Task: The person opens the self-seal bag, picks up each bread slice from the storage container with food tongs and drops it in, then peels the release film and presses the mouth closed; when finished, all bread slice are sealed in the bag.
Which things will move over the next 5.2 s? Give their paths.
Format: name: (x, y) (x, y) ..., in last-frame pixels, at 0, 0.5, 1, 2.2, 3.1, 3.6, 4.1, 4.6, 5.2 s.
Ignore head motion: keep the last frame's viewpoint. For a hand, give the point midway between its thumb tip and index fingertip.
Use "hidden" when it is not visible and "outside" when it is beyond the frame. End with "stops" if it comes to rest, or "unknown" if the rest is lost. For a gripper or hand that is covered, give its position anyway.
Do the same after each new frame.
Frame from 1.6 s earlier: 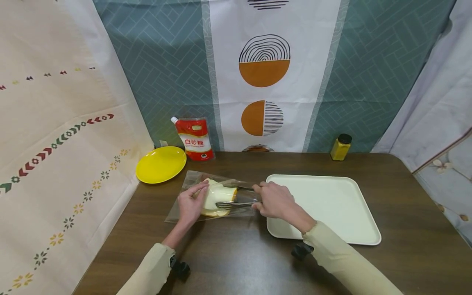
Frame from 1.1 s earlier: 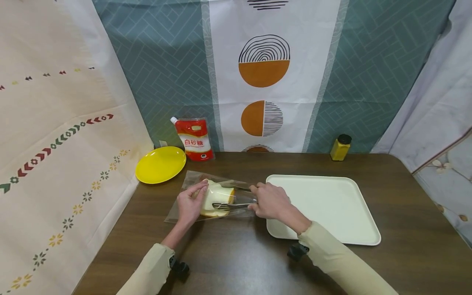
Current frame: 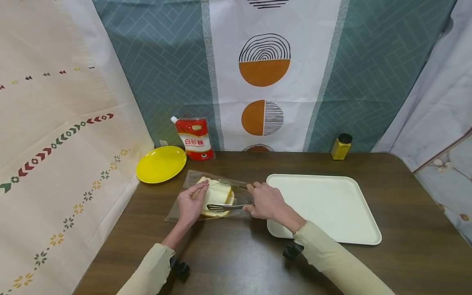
metal food tongs: (241, 200) (243, 199) (252, 196) (314, 197) (392, 211) (410, 226) stops
right hand: (243, 199) (247, 199) (256, 197) (315, 200) (393, 213) (412, 229) (411, 235) (410, 235) (408, 226)

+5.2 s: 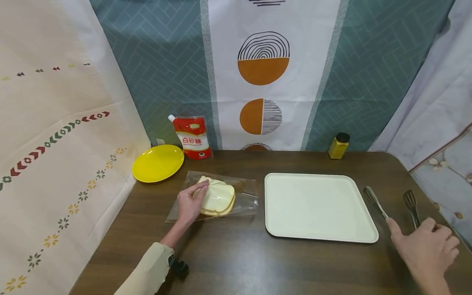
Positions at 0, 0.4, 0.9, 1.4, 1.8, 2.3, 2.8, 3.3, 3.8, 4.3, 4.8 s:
clear self-seal bag: (215, 197) (215, 196) (215, 196) (215, 196) (215, 196) (217, 197) (218, 196) (218, 196) (218, 196) (215, 199) (220, 207)
bread slice: (217, 195) (217, 195) (217, 195) (217, 195) (217, 195) (217, 195) (217, 195) (217, 195) (218, 196) (212, 195) (210, 209)
left hand: (206, 185) (206, 184) (206, 184) (208, 185) (208, 186) (212, 179) (238, 176) (242, 184) (240, 181) (231, 171) (211, 168)
right hand: (404, 225) (312, 230) (246, 223) (236, 216) (234, 213) (236, 213) (234, 216) (232, 216) (232, 214) (236, 210) (248, 202)

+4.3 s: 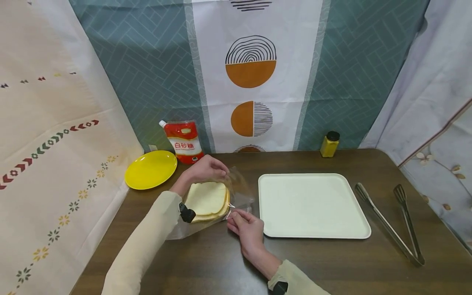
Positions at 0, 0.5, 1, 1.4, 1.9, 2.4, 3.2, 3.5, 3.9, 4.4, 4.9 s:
clear self-seal bag: (209, 202) (213, 210) (229, 219) (242, 219) (248, 221) (259, 226) (264, 227) (266, 227) (269, 230) stops
bread slice: (205, 198) (203, 213) (224, 226) (238, 231) (247, 237) (257, 243) (264, 249) (266, 249) stops
bread slice: (209, 209) (214, 217) (230, 214) (241, 216) (252, 222) (261, 228) (268, 234) stops
thin release film strip: hidden hidden hidden hidden hidden hidden (264, 191) (266, 193) (270, 198) stops
left hand: (224, 174) (203, 172) (194, 190) (198, 201) (200, 202) (209, 207) (222, 211) (223, 211) (225, 214) stops
right hand: (230, 212) (241, 204) (260, 201) (278, 199) (297, 198) (302, 202) (307, 204) (312, 206) (317, 213) (319, 199) (321, 197)

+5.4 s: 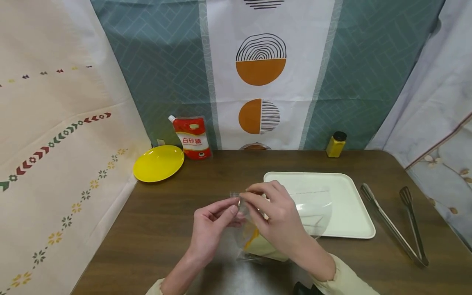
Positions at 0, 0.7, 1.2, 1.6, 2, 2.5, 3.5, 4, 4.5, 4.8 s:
bread slice: (268, 247) (269, 247) (269, 248) (268, 247) (268, 246) (268, 244) (275, 241) stops
thin release film strip: (284, 193) (285, 193) (284, 194) (284, 198) (282, 197) (281, 197) (278, 183) (301, 177) (322, 174) (334, 172)
right hand: (240, 200) (233, 202) (233, 201) (236, 198) (239, 195) (242, 192) (293, 167) (324, 159) (355, 153) (374, 151)

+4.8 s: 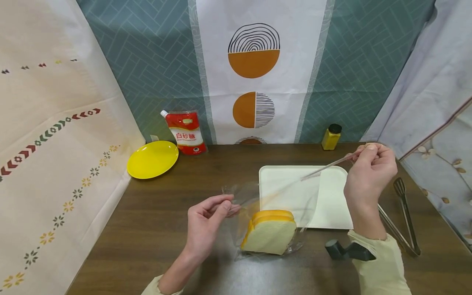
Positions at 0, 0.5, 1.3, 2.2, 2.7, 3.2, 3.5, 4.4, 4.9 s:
clear self-seal bag: (270, 216) (270, 216) (271, 216) (270, 214) (271, 214) (271, 213) (270, 212) (271, 209) (271, 206)
bread slice: (271, 220) (270, 221) (270, 220) (263, 219) (265, 219) (265, 219) (264, 218) (262, 216) (261, 214)
thin release film strip: (328, 166) (346, 165) (376, 168) (387, 228) (383, 220) (383, 218) (381, 210) hidden hidden
right hand: (368, 145) (395, 145) (431, 148) (392, 184) (378, 188) (377, 185) (377, 181) (369, 175) (370, 163)

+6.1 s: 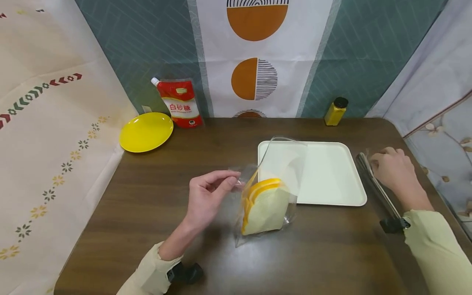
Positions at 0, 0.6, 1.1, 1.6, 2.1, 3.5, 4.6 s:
clear self-seal bag: (268, 189) (266, 192) (264, 195) (266, 193) (268, 195) (270, 201) (270, 203)
bread slice: (259, 195) (257, 196) (256, 196) (266, 196) (269, 199) stops
left hand: (236, 179) (237, 179) (233, 179) (222, 171) (224, 169) (222, 172) (220, 175)
right hand: (373, 164) (321, 159) (285, 158) (305, 164) (311, 171) (313, 174) (319, 181)

